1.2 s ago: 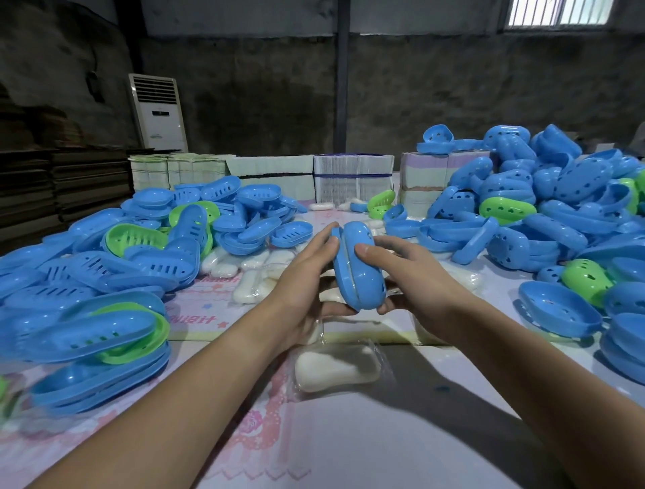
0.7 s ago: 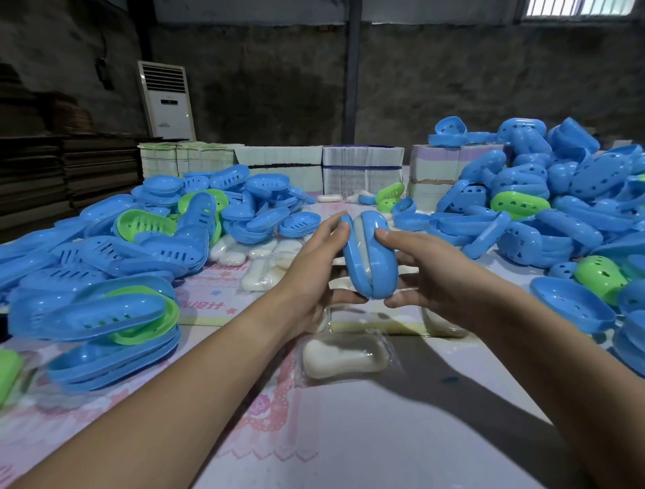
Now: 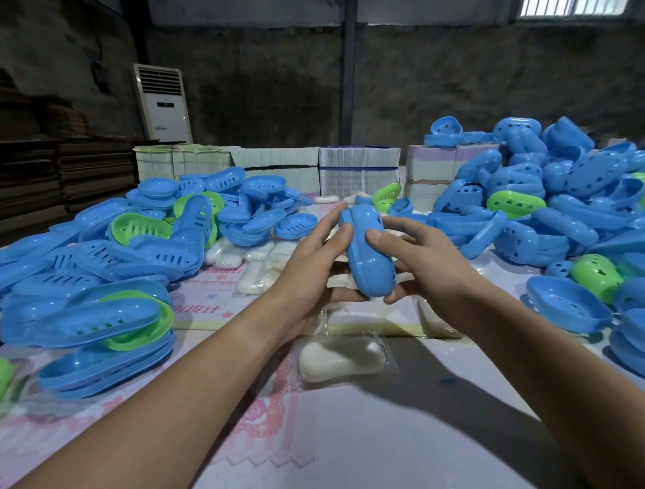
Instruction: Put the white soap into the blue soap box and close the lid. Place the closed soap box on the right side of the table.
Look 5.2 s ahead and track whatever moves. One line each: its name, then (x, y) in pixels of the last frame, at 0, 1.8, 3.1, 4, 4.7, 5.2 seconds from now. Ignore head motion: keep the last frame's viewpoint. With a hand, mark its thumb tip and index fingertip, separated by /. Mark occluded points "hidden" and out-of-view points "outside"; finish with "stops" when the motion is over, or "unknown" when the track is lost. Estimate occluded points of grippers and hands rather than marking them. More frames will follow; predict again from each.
blue perforated soap box lid: (372, 254) hidden outside stops
blue slotted soap box base: hidden hidden hidden hidden (259, 234) (321, 232)

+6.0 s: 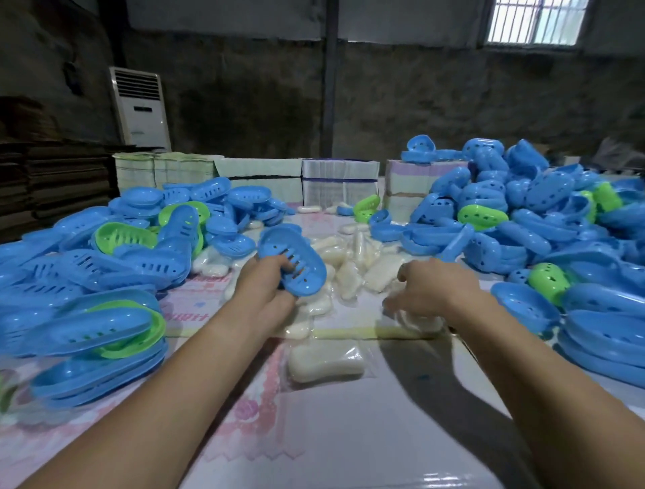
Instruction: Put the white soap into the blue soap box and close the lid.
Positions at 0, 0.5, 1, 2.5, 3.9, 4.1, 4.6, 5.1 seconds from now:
blue slotted soap box base: (297, 265) (326, 270) (347, 276) (352, 293) (318, 279) (324, 278) (338, 277) (335, 278)
white soap bar: (411, 308) (401, 287) (368, 273) (353, 274) (321, 259) (326, 259) (346, 279) hidden
blue perforated soap box lid: (525, 308) (525, 308) (525, 308) (499, 299) (353, 255) (353, 256) (358, 262) (350, 271)
left hand: (297, 271)/(295, 242) (310, 240)/(336, 255) (343, 256)/(351, 234) (348, 270)/(360, 265) (312, 247)/(323, 237) (324, 249)/(321, 236) (347, 253)/(347, 235) (344, 253)/(345, 240)
right hand: (388, 300)/(402, 282) (387, 300)/(395, 262) (363, 249)/(377, 218) (509, 314)/(494, 279) (349, 251)/(355, 235) (351, 248)/(357, 230) (360, 248)/(355, 231) (351, 255)/(350, 248)

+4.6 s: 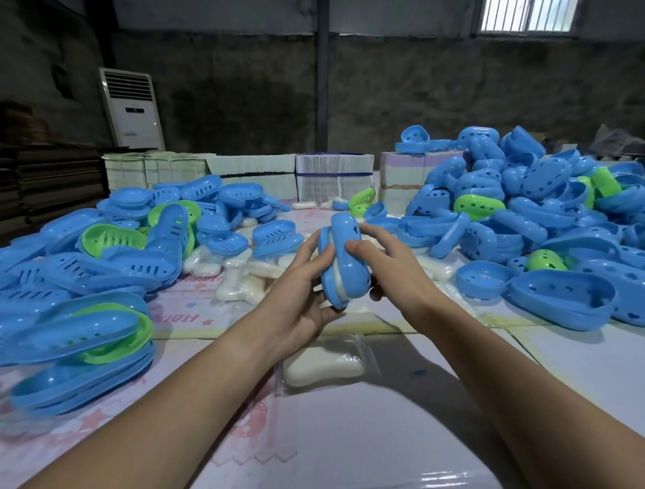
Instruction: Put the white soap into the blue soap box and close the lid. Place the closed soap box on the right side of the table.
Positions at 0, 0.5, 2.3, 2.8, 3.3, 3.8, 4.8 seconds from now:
blue perforated soap box lid: (350, 256) (341, 266) hidden hidden hidden hidden hidden
right hand: (350, 241)/(346, 224) (342, 249)/(341, 241) unknown

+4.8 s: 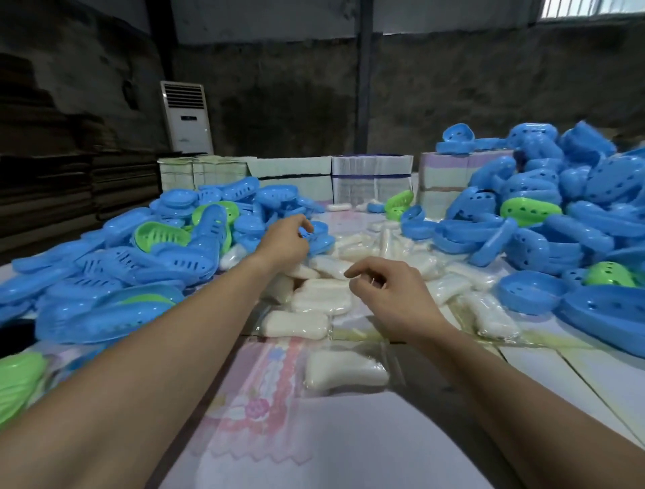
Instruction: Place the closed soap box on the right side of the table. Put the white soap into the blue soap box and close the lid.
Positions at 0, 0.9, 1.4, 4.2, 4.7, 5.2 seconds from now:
blue slotted soap box base: (315, 240) (329, 237) (344, 262) (334, 263) (347, 267) (345, 264)
white soap bar: hidden hidden hidden (339, 254) (356, 257) (353, 254)
blue perforated soap box lid: hidden hidden hidden outside (535, 263) (406, 246)
left hand: (296, 242)/(310, 229) (349, 243)/(336, 199) (353, 246)/(342, 231) (260, 239)/(281, 248) (327, 231)/(347, 244) (337, 238)/(345, 235)
right hand: (356, 282)/(344, 278) (378, 274)/(366, 263) (381, 284)/(386, 252) outside (527, 250)/(550, 219) (392, 239)/(409, 201)

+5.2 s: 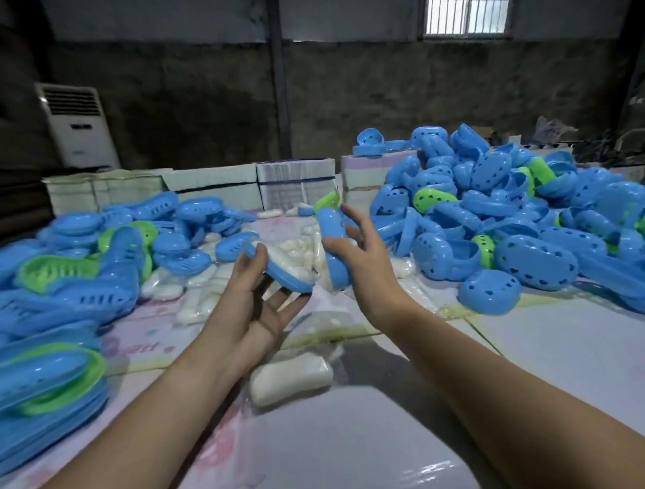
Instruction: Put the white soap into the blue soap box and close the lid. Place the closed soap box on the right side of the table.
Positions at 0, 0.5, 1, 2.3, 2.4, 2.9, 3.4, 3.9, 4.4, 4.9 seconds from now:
blue slotted soap box base: (281, 271) (286, 274) (300, 281) (296, 278) (293, 274) hidden hidden hidden hidden hidden
blue perforated soap box lid: (335, 247) (314, 256) (310, 268) (301, 269) (298, 264) (353, 255) hidden hidden hidden hidden
left hand: (268, 249)/(276, 243) (286, 256)/(287, 236) (299, 260)/(302, 239) (299, 256)/(292, 232) (295, 255)/(287, 228) (280, 256)/(278, 241) unknown
right hand: (321, 243)/(333, 205) (305, 257)/(314, 212) (302, 258)/(303, 222) (299, 254)/(294, 226) (292, 260)/(292, 224) (346, 280)/(350, 228) unknown

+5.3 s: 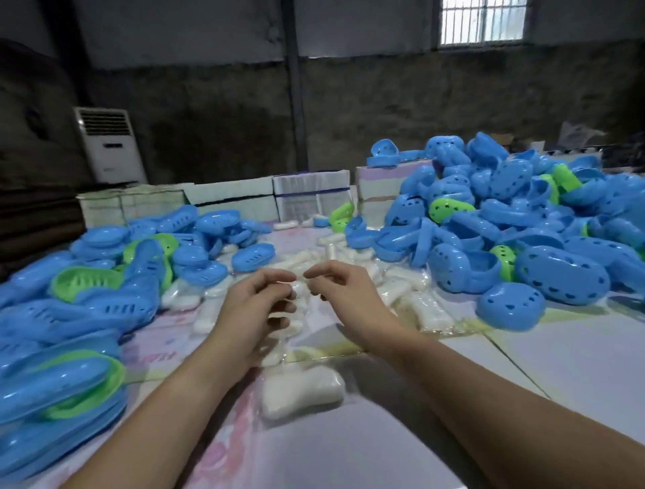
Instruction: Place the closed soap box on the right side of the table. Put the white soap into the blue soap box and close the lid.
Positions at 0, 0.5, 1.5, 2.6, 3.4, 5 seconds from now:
blue slotted soap box base: hidden hidden (231, 250) (251, 275) (289, 277) (317, 289)
white soap bar: hidden hidden hidden hidden (363, 296) (319, 277)
left hand: (286, 289)/(298, 282) (220, 289)/(222, 274) (221, 262)/(227, 273) (261, 283)/(267, 287) (272, 259)/(291, 255) (330, 295)/(308, 254)
right hand: (309, 286)/(301, 281) (300, 305)/(290, 299) (309, 299)/(299, 295) (363, 300)/(370, 285) (360, 319)/(357, 298) (326, 288)/(315, 263)

